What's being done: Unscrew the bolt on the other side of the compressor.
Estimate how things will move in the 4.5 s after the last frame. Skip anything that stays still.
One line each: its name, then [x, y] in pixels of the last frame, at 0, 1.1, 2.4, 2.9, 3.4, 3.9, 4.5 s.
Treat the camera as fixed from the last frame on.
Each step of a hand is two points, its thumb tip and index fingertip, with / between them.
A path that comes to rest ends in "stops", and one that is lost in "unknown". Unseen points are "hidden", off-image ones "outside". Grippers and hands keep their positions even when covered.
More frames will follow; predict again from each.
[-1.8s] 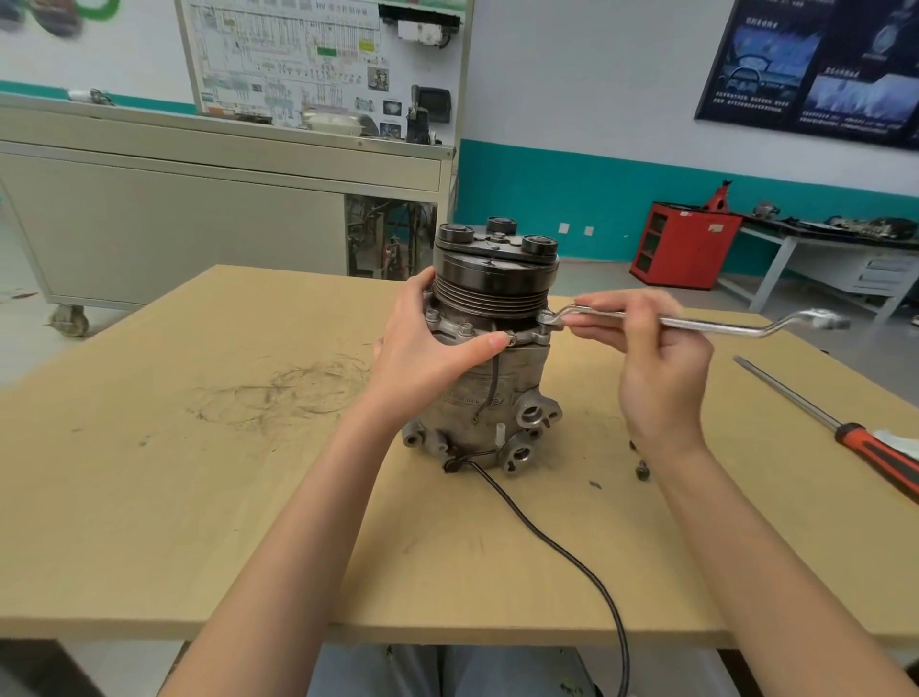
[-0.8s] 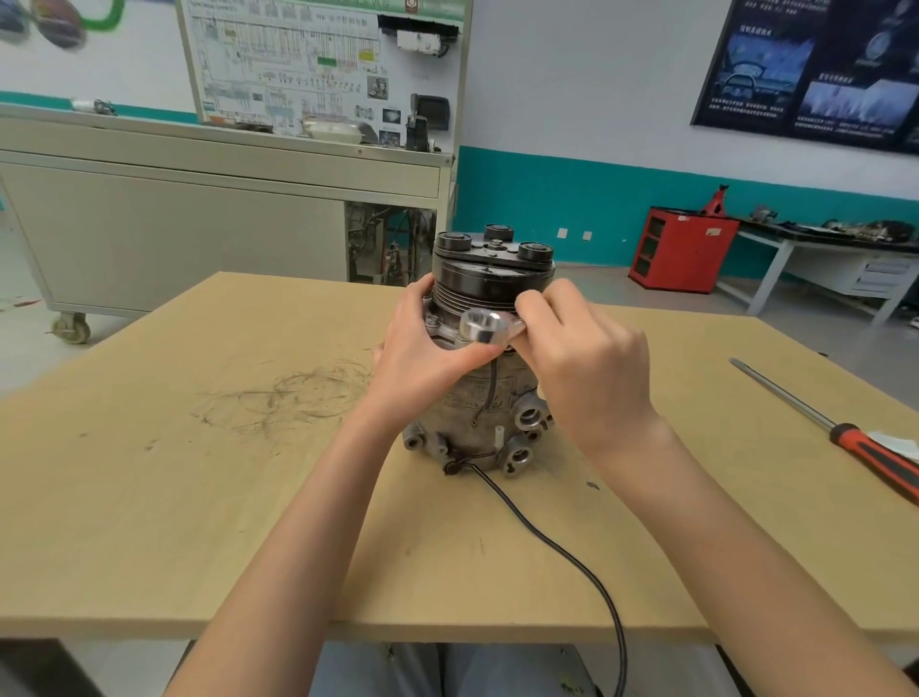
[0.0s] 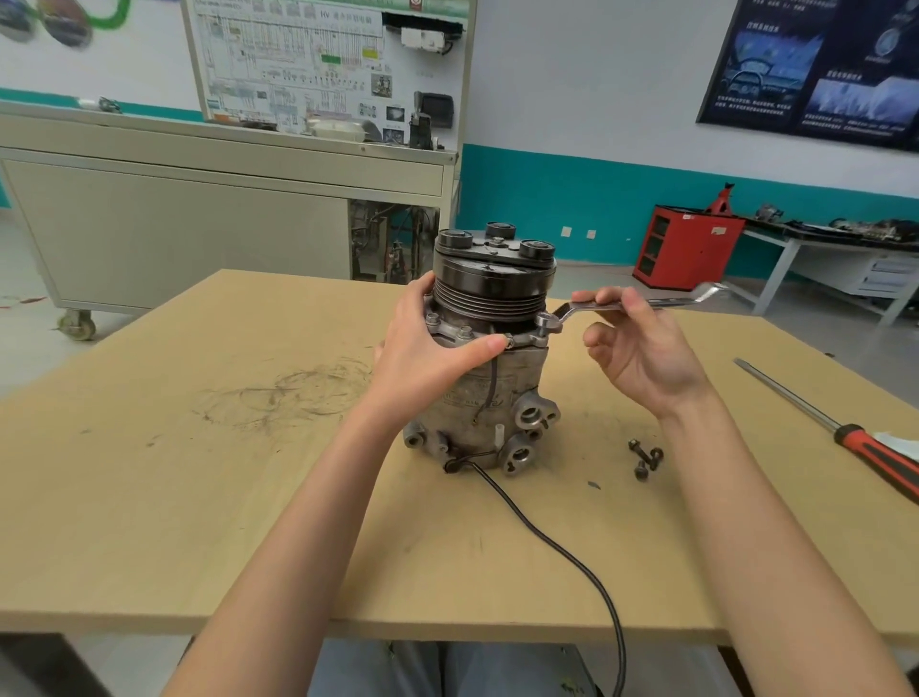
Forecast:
silver offset ring wrench: [639, 303] [653, 343] [468, 322] [595, 305] [650, 277] [483, 324] [591, 347]
right hand: [618, 283]/[597, 297] [603, 288]/[564, 314] [498, 309]/[511, 312] [591, 293]/[581, 297] [588, 266]/[570, 270] [509, 319]/[516, 314] [544, 319]/[545, 309]

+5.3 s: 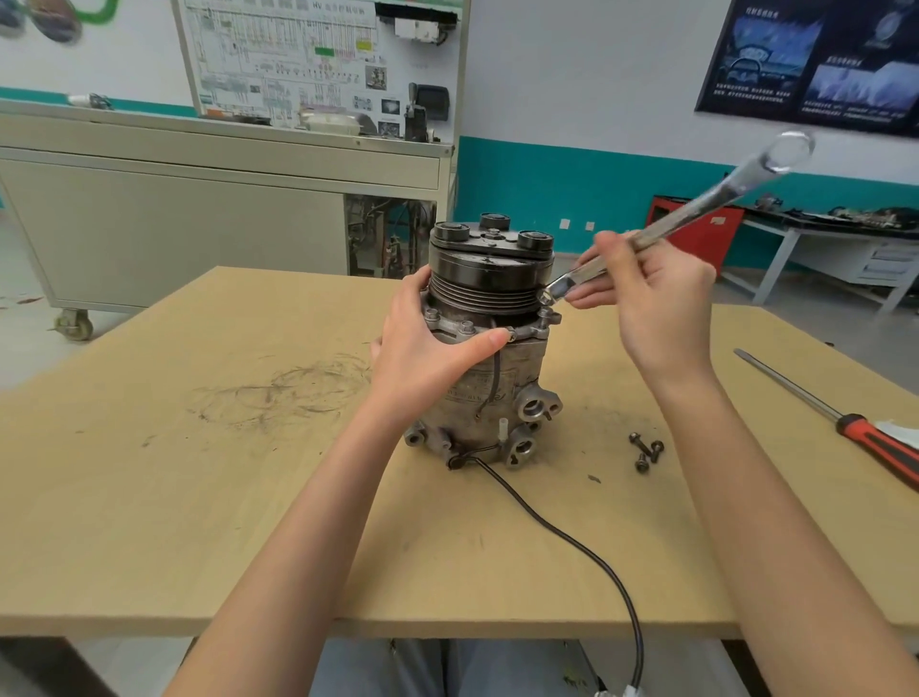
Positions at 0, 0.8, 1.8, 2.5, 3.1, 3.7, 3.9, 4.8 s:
silver offset ring wrench: [658, 230] [628, 291] [637, 208] [662, 415] [775, 286] [613, 374] [549, 424] [486, 436]
dark hex bolt: [547, 308] [550, 313] [593, 259] [646, 363] [704, 476] stops
left hand: [513, 324]/[437, 258] [516, 327]/[440, 259] [516, 324]/[439, 257] [533, 323]/[413, 252] [498, 348]/[427, 232] [514, 341]/[408, 231] stops
right hand: [605, 225]/[581, 260] [602, 279]/[577, 289] [593, 228]/[597, 253] [648, 431]/[679, 449] [737, 284]/[723, 275] [565, 356]/[562, 327] [539, 375]/[529, 359] [497, 391]/[498, 380]

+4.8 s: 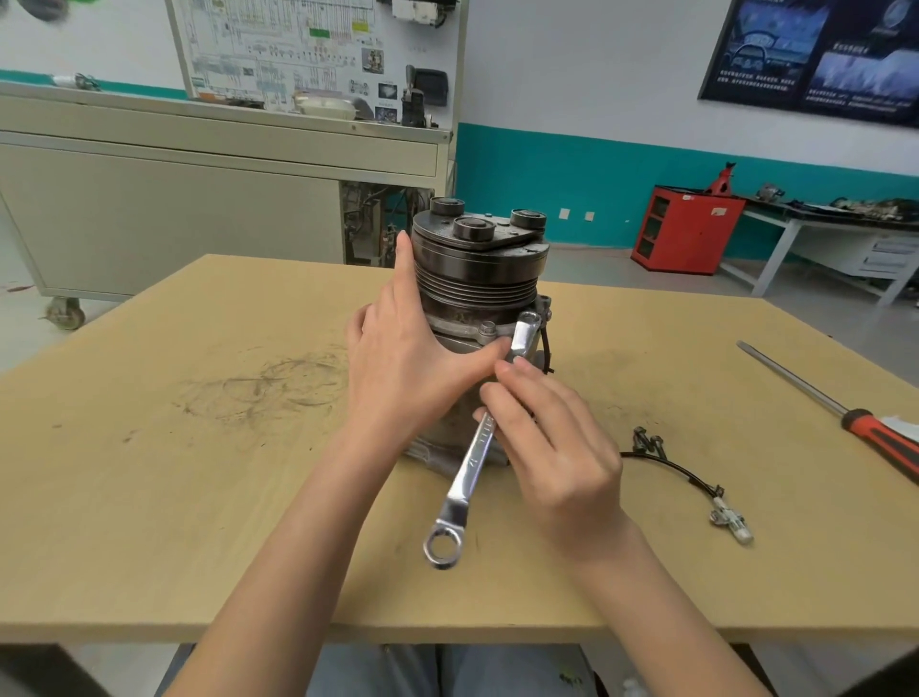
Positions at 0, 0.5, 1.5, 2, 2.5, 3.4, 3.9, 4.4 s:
silver offset ring wrench: [484, 435] [613, 342] [630, 331] [633, 286] [481, 361] [674, 242] [440, 353] [613, 289]
left hand: [515, 337]/[404, 222] [511, 337]/[403, 223] [513, 334]/[404, 223] [515, 335]/[405, 222] [510, 343]/[405, 222] [506, 342]/[406, 231] [493, 337]/[404, 228] [511, 340]/[405, 231]
right hand: [495, 388]/[496, 376] [594, 339]/[599, 335] [636, 321]/[610, 300] [585, 279]/[577, 253] [501, 329]/[504, 319] [668, 222]/[629, 238] [482, 315]/[488, 331] [600, 273]/[590, 283]

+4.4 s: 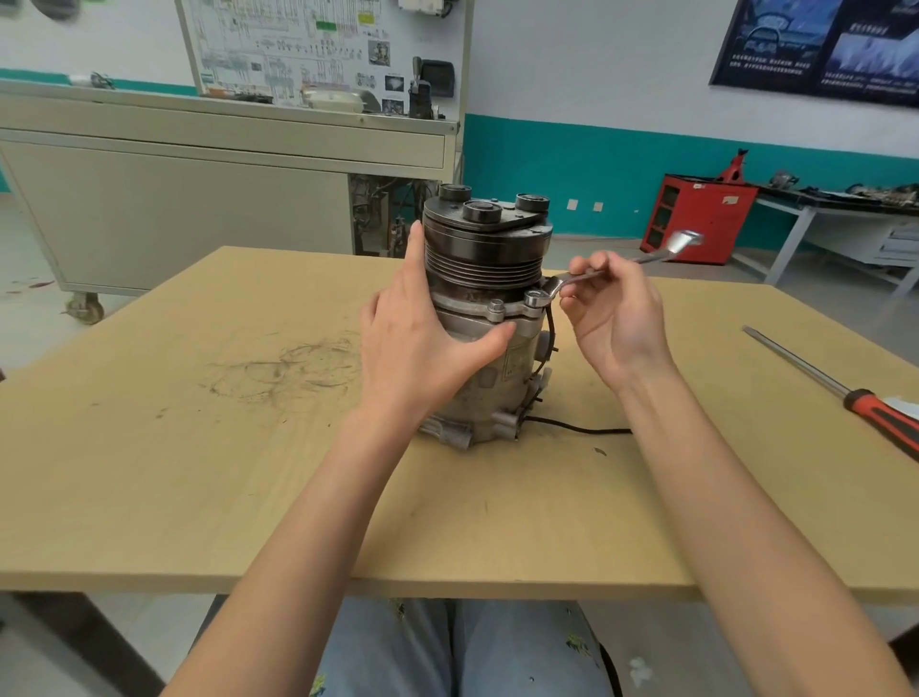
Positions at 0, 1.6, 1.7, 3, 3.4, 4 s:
silver offset ring wrench: [615, 269] [674, 263] [690, 230] [408, 309] [439, 331] [634, 344]
right hand: [602, 254]/[593, 264] [653, 243]/[637, 244] [688, 198]/[641, 228] [394, 300]/[409, 293] [440, 297]/[433, 331] [584, 264]/[566, 338]

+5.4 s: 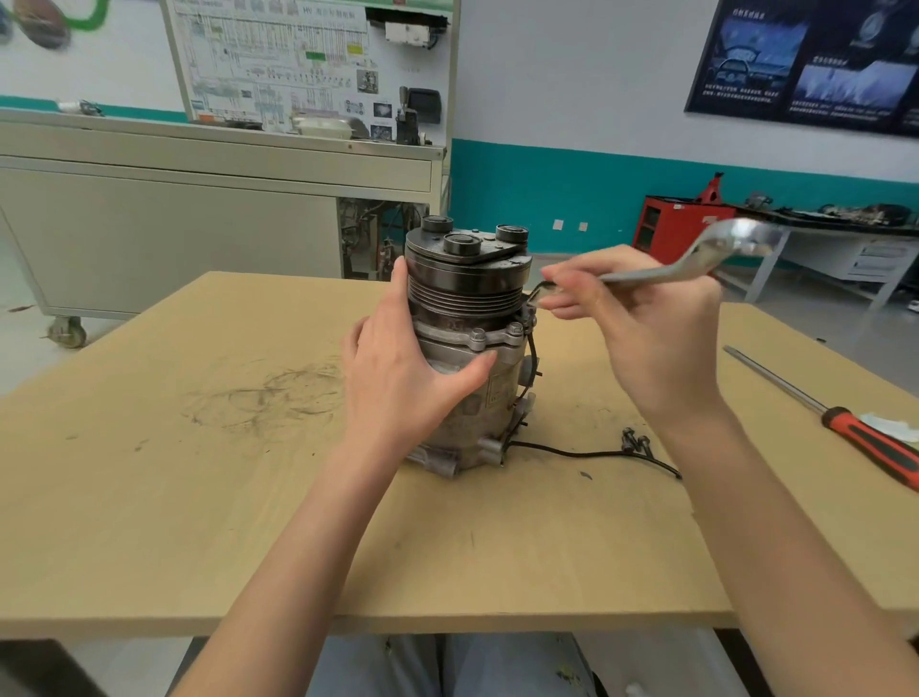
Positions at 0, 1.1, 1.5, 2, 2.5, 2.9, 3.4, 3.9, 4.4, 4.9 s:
silver offset ring wrench: [632, 277] [487, 379] [589, 303] [611, 235] [441, 369] [551, 397] [635, 358] [567, 322] [593, 367] [590, 268]
left hand: [495, 346]/[398, 253] [458, 330]/[389, 247] [493, 346]/[398, 254] [493, 344]/[397, 254] [466, 335]/[393, 248] [496, 345]/[398, 254] stops
right hand: [556, 272]/[549, 264] [458, 327]/[500, 349] [595, 284]/[561, 295] [571, 219]/[553, 266] [473, 311]/[477, 348] [525, 358]/[515, 344] [613, 310]/[575, 306] [530, 318]/[518, 306] [555, 331]/[525, 327] [587, 253]/[568, 265]

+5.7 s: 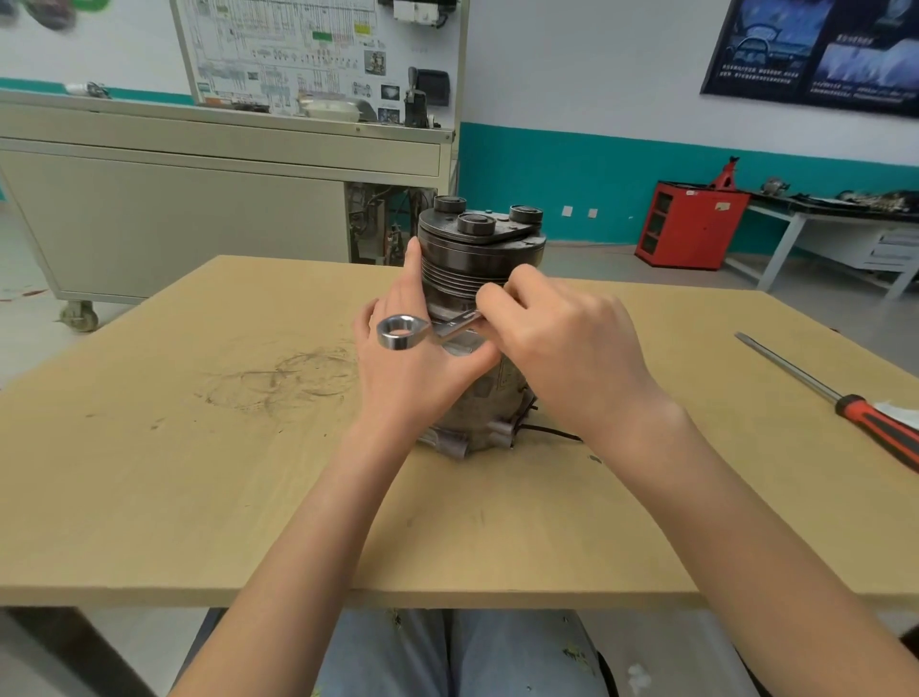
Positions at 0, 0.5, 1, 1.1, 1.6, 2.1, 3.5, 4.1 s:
silver offset ring wrench: [459, 322] [485, 332] [607, 287] [589, 284] [640, 206] [462, 354] [538, 236] [478, 339]
left hand: [499, 323]/[410, 232] [502, 322]/[414, 232] [503, 326]/[410, 233] [504, 327]/[411, 234] [507, 325]/[411, 234] [482, 317]/[407, 227] [505, 327]/[410, 239] [469, 308]/[408, 225]
right hand: [503, 311]/[506, 311] [503, 308]/[508, 314] [599, 279]/[578, 279] [584, 278]/[570, 276] [585, 213]/[574, 242] [492, 317]/[504, 332] [498, 253]/[526, 266] [497, 312]/[508, 323]

